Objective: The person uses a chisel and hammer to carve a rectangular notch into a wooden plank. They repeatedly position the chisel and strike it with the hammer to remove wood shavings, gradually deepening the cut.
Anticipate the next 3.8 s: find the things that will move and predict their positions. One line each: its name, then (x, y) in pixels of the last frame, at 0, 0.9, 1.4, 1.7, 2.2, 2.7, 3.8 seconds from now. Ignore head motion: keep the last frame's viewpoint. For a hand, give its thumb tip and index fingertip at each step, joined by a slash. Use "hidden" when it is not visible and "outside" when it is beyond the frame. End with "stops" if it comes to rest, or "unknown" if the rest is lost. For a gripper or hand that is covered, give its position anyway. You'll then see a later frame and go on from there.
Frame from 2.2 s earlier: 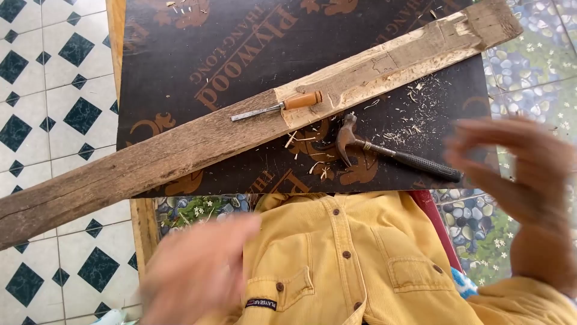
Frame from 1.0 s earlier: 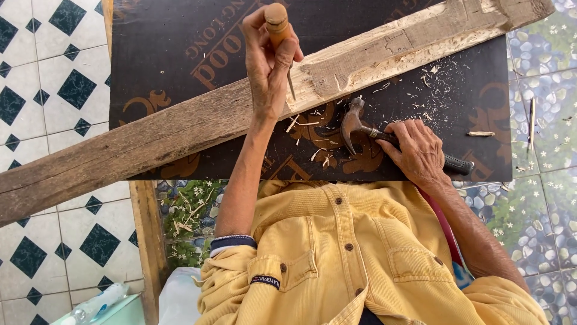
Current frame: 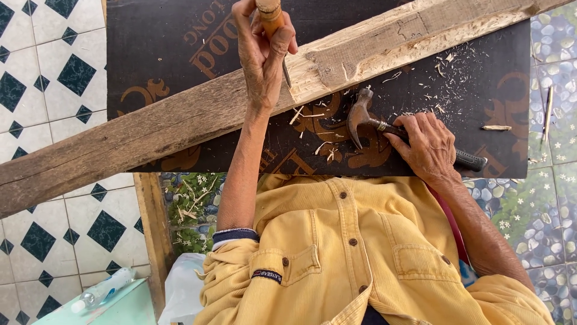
chisel with wooden handle: (278, 41) (266, 37) (289, 38) stops
left hand: (286, 29)/(269, 2) (281, 22)/(272, 5) (308, 20)/(299, 26) (310, 25)/(300, 29) stops

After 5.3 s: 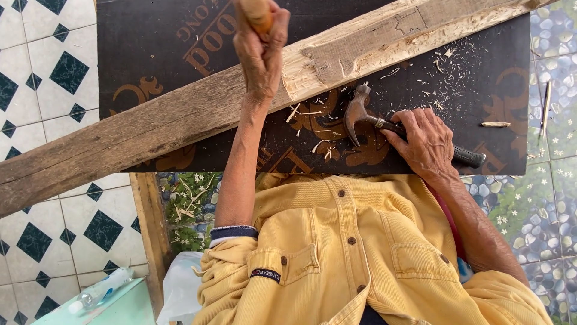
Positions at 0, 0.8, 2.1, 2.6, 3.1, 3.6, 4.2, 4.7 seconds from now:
chisel with wooden handle: (266, 34) (260, 38) (279, 44) (277, 45) (276, 46) (214, 59) (237, 57) (237, 57)
claw hammer with black grip: (407, 133) (407, 134) (532, 12) outside outside (409, 115) (406, 136) (405, 136)
left hand: (285, 17)/(270, 6) (267, 29)/(262, 9) (301, 35)/(291, 23) (299, 38)/(291, 25) (298, 36)/(293, 20) (199, 43)/(207, 39) (266, 51)/(252, 47) (267, 53)/(252, 48)
right hand: (385, 131)/(398, 120) (385, 129)/(398, 119) outside/(505, 0) outside (332, 27)/(351, 16) (387, 115)/(395, 112) (379, 133)/(393, 123) (378, 134)/(391, 124)

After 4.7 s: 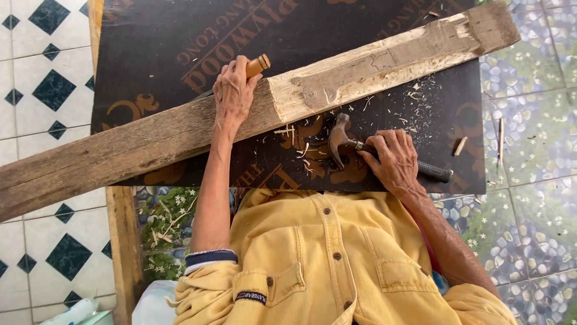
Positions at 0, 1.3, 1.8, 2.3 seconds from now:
chisel with wooden handle: (232, 79) (232, 78) (234, 77) (223, 52)
left hand: (260, 77)/(247, 71) (262, 73)/(248, 68) (263, 73)/(248, 66) (237, 38)/(229, 32)

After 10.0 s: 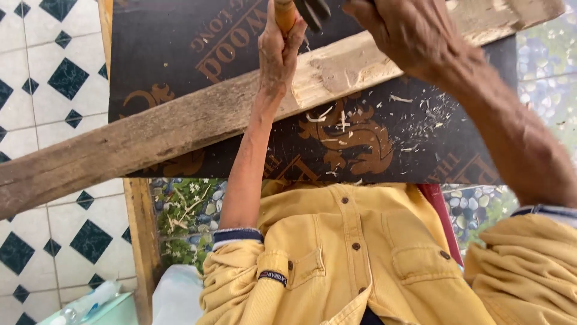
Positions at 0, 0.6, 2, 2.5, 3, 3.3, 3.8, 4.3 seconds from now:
chisel with wooden handle: (287, 32) (272, 30) (259, 35) (249, 67) (266, 50) (346, 45) (355, 47) (356, 48)
left hand: (302, 27)/outside (291, 24)/(281, 20) (289, 30)/(269, 29) (280, 58)/(264, 55) (296, 38)/(286, 23) (375, 43)/(375, 17) (378, 41)/(376, 22) (390, 46)/(385, 22)

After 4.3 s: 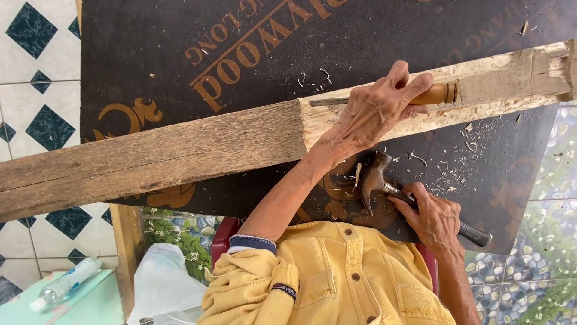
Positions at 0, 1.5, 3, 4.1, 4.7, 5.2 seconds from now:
chisel with wooden handle: (386, 97) (375, 94) (370, 91) (380, 95) (376, 95) (371, 94)
claw hammer with black grip: (417, 202) (475, 144) (458, 135) (463, 141) (461, 135) (448, 134)
left hand: (426, 107)/(428, 78) (413, 97)/(408, 73) (404, 86)/(399, 69) (420, 100)/(414, 74) (411, 97)/(409, 73) (410, 95)/(405, 72)
right hand: (394, 202)/(407, 195) (473, 137)/(453, 131) (458, 121)/(439, 118) (465, 131)/(449, 127) (462, 128)/(443, 124) (455, 126)/(436, 123)

